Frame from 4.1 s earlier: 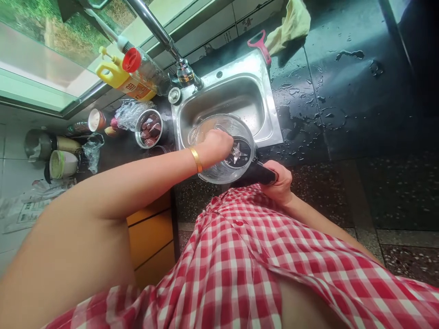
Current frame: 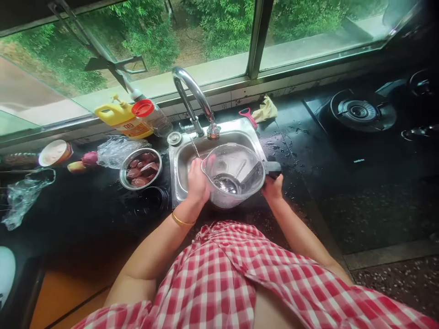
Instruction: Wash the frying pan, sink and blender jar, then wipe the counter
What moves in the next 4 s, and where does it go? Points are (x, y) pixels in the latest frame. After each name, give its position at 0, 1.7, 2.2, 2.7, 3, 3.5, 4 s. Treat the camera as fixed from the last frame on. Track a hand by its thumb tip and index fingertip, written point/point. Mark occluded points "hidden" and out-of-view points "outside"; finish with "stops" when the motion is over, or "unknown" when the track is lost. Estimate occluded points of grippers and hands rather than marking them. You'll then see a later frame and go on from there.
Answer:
clear blender jar with black handle: (233, 174) hidden hidden (218, 185) (231, 183) (226, 174) (236, 142)
left hand: (201, 158)/(203, 163) (110, 218)/(111, 221) (26, 190)/(36, 189) (116, 164)/(123, 161) (174, 164)/(179, 162) (194, 131)/(197, 121) (204, 149)/(202, 140)

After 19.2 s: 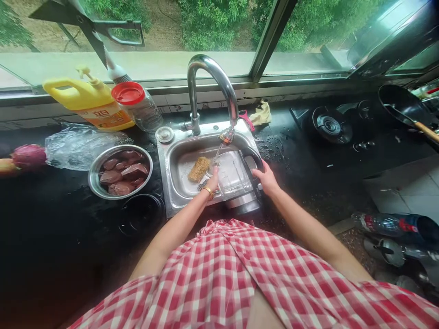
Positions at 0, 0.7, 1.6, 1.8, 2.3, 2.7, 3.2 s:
clear blender jar with black handle: (237, 180) (240, 182) (231, 186) (232, 186) (227, 193) (234, 190) (235, 189)
yellow-brown dish sponge: (199, 169) hidden hidden hidden hidden (226, 165) (226, 165)
right hand: (252, 165)/(257, 158) (255, 165)/(259, 161) (242, 167)/(247, 159) (241, 168)/(245, 159) (236, 171)/(238, 160) (241, 170)/(240, 161) (243, 171)/(242, 162)

